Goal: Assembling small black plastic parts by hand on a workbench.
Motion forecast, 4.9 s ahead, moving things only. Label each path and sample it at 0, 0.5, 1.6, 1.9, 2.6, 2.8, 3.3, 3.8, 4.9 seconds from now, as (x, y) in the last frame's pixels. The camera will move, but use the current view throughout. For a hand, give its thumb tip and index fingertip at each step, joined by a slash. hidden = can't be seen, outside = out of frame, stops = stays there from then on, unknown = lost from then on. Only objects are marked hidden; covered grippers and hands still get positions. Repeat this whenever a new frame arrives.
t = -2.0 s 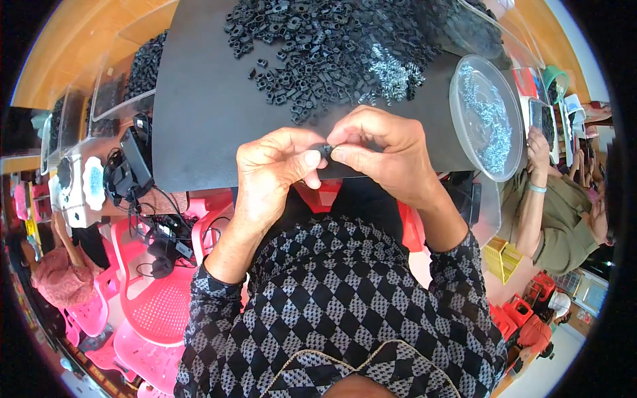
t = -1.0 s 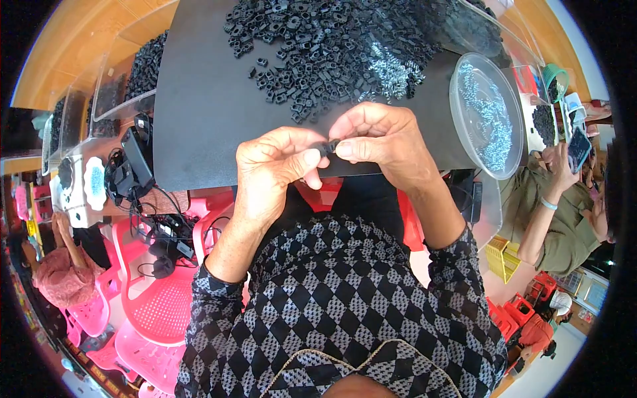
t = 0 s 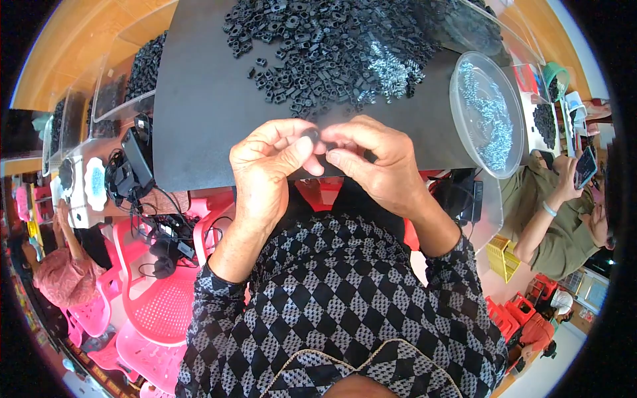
small black plastic housing: (311, 135) (321, 143) (321, 154) (320, 156) (318, 154) (319, 153) (320, 156) (324, 149) (330, 144)
small black plastic insert: (330, 146) (337, 131) (330, 149) hidden hidden hidden hidden hidden hidden
left hand: (311, 139)/(313, 128) (319, 148)/(322, 132) (322, 158)/(325, 147) (320, 161)/(322, 149) (317, 159)/(319, 147) (319, 156)/(320, 141) (317, 160)/(320, 146) (325, 158)/(322, 137) (330, 149)/(326, 137)
right hand: (337, 152)/(332, 142) (345, 132)/(340, 120) (335, 147)/(337, 146) (336, 149)/(338, 144) (333, 151)/(339, 150) (336, 151)/(342, 149) (333, 156)/(343, 158) (339, 136)/(331, 152) (341, 129)/(337, 159)

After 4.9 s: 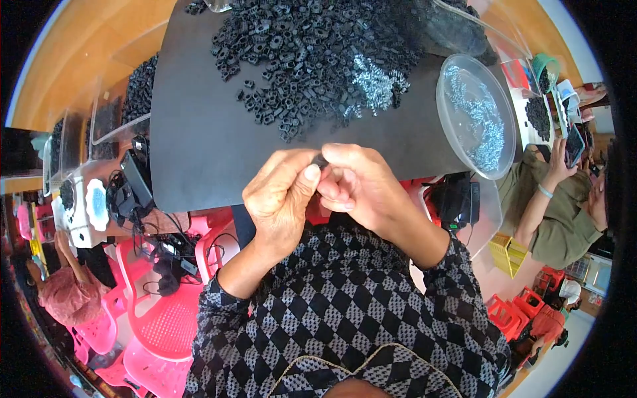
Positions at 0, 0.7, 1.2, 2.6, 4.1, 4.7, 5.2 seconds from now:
left hand: (320, 166)/(315, 154) (224, 103)/(225, 85) (217, 64)/(210, 54) (309, 160)/(304, 146) (316, 159)/(313, 142) (319, 172)/(319, 159) (314, 173)/(312, 159)
right hand: (329, 146)/(327, 175) outside (451, 26)/(451, 17) (319, 175)/(325, 161) (338, 154)/(339, 144) (336, 169)/(329, 154) (342, 171)/(336, 155)

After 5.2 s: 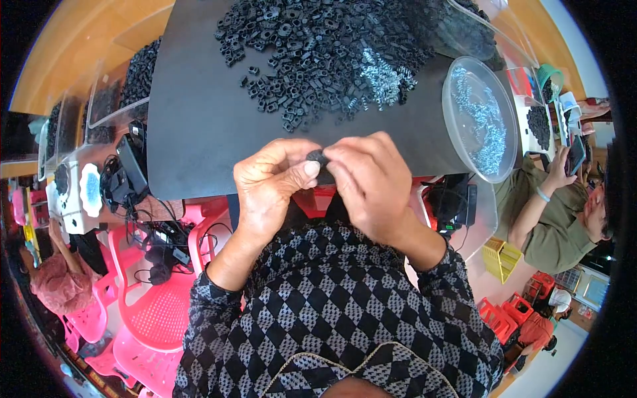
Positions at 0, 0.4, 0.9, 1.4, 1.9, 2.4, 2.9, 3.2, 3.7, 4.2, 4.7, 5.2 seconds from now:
small black plastic housing: (315, 157) (306, 153) (304, 146) (308, 144) (315, 147) (317, 156) (318, 158) (317, 162) (320, 166) (317, 169) (323, 159) (325, 160)
small black plastic insert: hidden hidden hidden hidden (328, 148) (330, 154) (330, 155) (330, 158) (331, 162) (327, 165) (335, 155) (335, 158)
left hand: (314, 164)/(313, 150) (308, 159)/(305, 143) (309, 153)/(305, 138) (313, 150)/(304, 132) (317, 153)/(308, 136) (317, 163)/(316, 143) (320, 164)/(322, 150) (320, 168)/(320, 157) (322, 175)/(322, 160) (317, 174)/(315, 162) (323, 166)/(322, 153) (326, 165)/(320, 152)
right hand: (343, 164)/(339, 147) (352, 129)/(343, 114) (340, 140)/(341, 132) (322, 160)/(331, 145) (337, 153)/(339, 143) (340, 158)/(340, 151) (335, 160)/(338, 154) (334, 162)/(335, 156) (342, 164)/(336, 159) (332, 170)/(335, 163) (342, 163)/(339, 147) (343, 147)/(327, 176)

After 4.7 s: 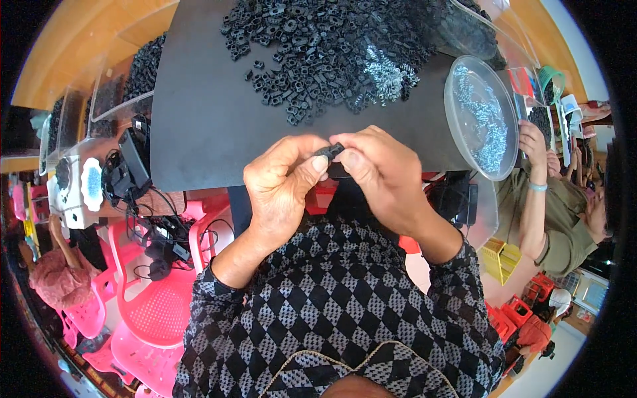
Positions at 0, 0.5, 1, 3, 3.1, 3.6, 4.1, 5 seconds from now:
small black plastic housing: hidden hidden hidden hidden hidden hidden (276, 42) (295, 101)
left hand: (326, 159)/(325, 146) (328, 157)/(323, 145) (329, 163)/(325, 148) (239, 59)/(233, 46) (241, 57)/(237, 45) (275, 40)/(264, 26) (272, 49)/(270, 40) (307, 142)/(300, 128)
right hand: (345, 155)/(342, 140) (346, 140)/(329, 169) (340, 139)/(325, 164) (462, 18)/(466, 11) (445, 42)/(448, 34) (417, 83)/(421, 76) (396, 105)/(398, 96) (360, 137)/(361, 126)

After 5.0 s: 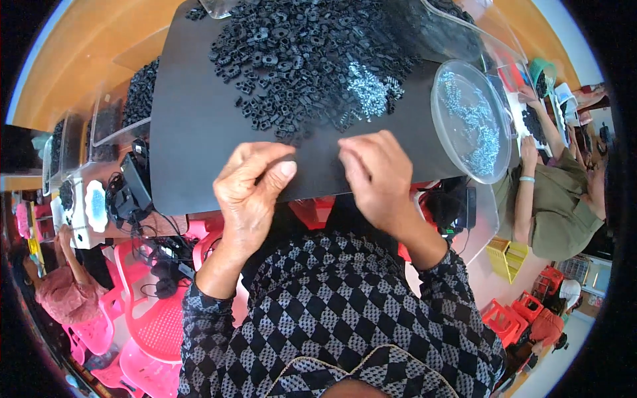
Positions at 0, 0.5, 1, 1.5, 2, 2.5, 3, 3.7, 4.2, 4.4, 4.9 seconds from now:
small black plastic housing: (283, 124) (298, 166) (307, 161) (307, 159) (307, 159) (309, 153) (310, 158) (297, 163) (300, 162) (302, 158) (302, 165)
left hand: (296, 164)/(289, 151) (296, 169)/(293, 158) (304, 164)/(304, 151) (304, 162)/(303, 151) (304, 160)/(303, 149) (305, 155)/(306, 145) (307, 163)/(306, 151) (294, 167)/(294, 155) (297, 165)/(296, 153) (300, 162)/(300, 150) (301, 172)/(296, 155)
right hand: (348, 155)/(348, 145) (356, 135)/(354, 122) (352, 133)/(353, 124) (362, 124)/(358, 115) (344, 121)/(349, 120) (329, 146)/(326, 139) (329, 156)/(326, 145) (354, 141)/(351, 127) (338, 149)/(342, 141) (325, 168)/(325, 157) (317, 179)/(324, 169)

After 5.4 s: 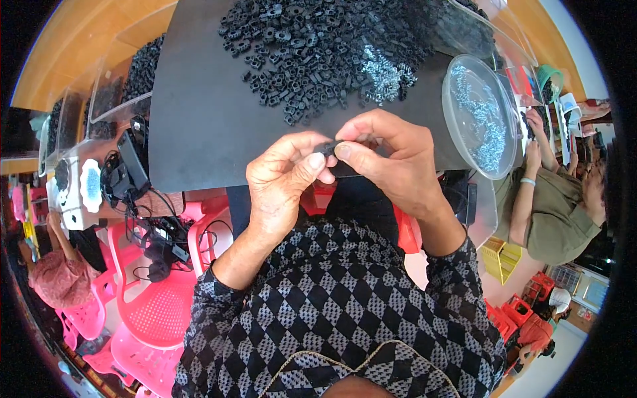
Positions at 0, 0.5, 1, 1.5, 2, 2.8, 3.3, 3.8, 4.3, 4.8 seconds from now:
small black plastic housing: (324, 149) (323, 154) (324, 161) (326, 162) (326, 164) (324, 166) (323, 165) (319, 151) (326, 148) (328, 149)
small black plastic insert: (335, 145) (334, 150) (334, 158) (337, 159) (337, 161) (333, 163) (332, 161) (329, 147) (335, 144) hidden
left hand: (324, 156)/(326, 139) (324, 159)/(327, 148) (325, 165)/(327, 154) (328, 168)/(330, 154) (328, 168)/(331, 155) (323, 168)/(327, 160) (321, 169)/(326, 160) (319, 154)/(321, 145) (324, 153)/(326, 142) (328, 154)/(326, 139)
right hand: (346, 146)/(346, 141) (342, 155)/(341, 149) (342, 160)/(346, 157) (344, 161)/(343, 162) (346, 165)/(345, 163) (343, 168)/(345, 166) (337, 164)/(342, 160) (335, 167)/(338, 147) (342, 148)/(341, 136) (348, 138)/(328, 162)

